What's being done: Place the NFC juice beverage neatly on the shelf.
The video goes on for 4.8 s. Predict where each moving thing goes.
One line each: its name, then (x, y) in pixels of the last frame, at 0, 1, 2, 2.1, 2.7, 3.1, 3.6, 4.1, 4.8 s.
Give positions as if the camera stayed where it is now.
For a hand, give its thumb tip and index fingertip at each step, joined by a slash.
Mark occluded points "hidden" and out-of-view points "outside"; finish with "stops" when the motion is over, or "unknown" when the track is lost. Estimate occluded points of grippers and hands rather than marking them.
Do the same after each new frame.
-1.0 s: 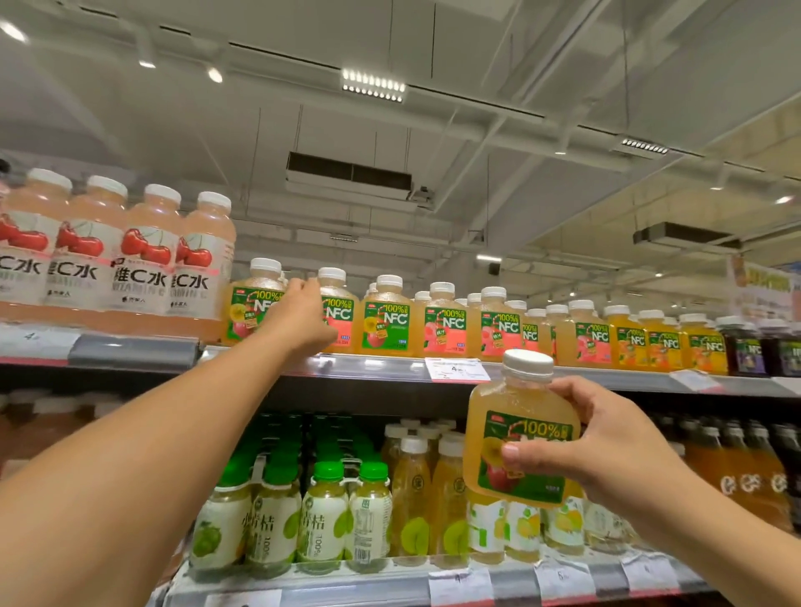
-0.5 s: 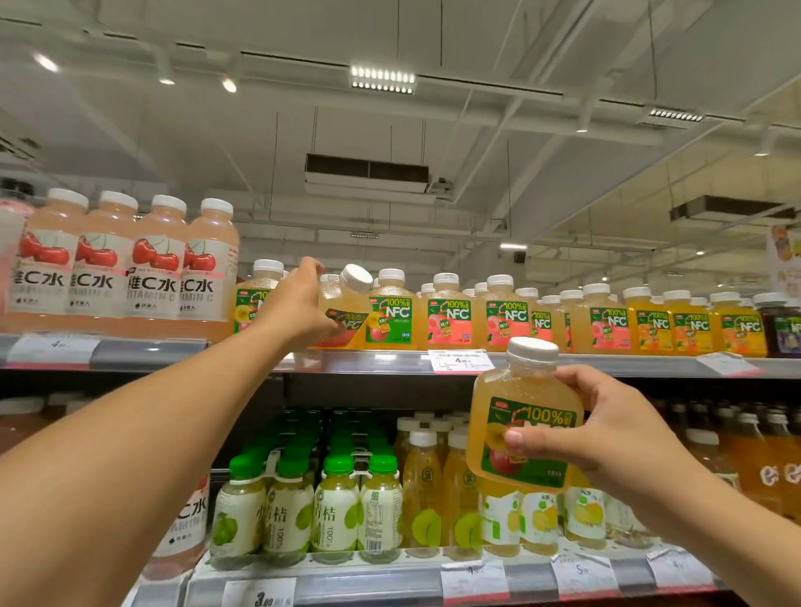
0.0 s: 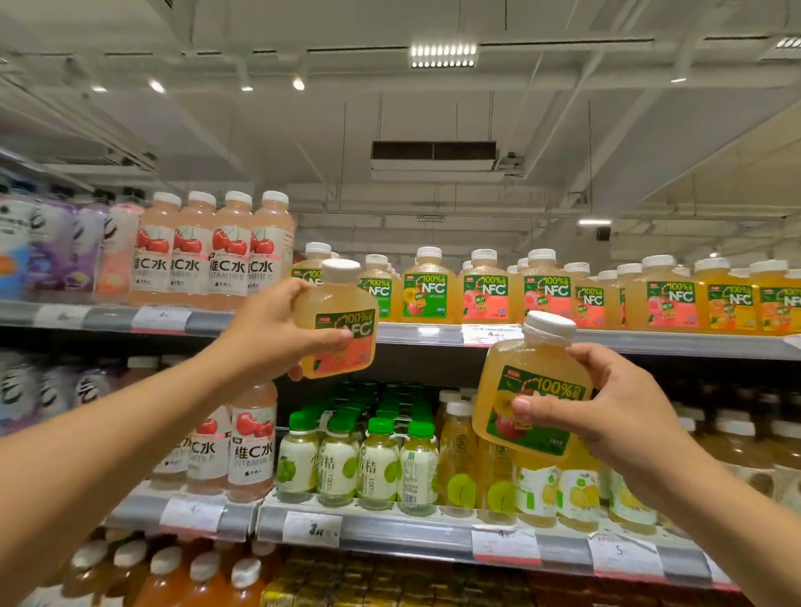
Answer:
green-label NFC juice bottle: (533, 388) (350, 276) (368, 288) stops
pink-label NFC juice bottle: (335, 323) (234, 347) (257, 349) (261, 348) (350, 393) (548, 421) outside (689, 294) (619, 294)
left hand: (354, 340)/(331, 299) (240, 359)/(238, 325) (267, 360)/(263, 327) (272, 360)/(266, 326) (351, 403)/(355, 372) (513, 413)/(506, 350) (621, 422)/(599, 365) (556, 394)/(566, 328) (559, 425)/(551, 354)
right hand: (521, 419)/(535, 355) (331, 292)/(361, 244) (354, 308)/(381, 266) (357, 309)/(385, 256) (333, 428)/(375, 350) (523, 473)/(555, 375) outside (676, 320)/(691, 257) (602, 306)/(617, 279)

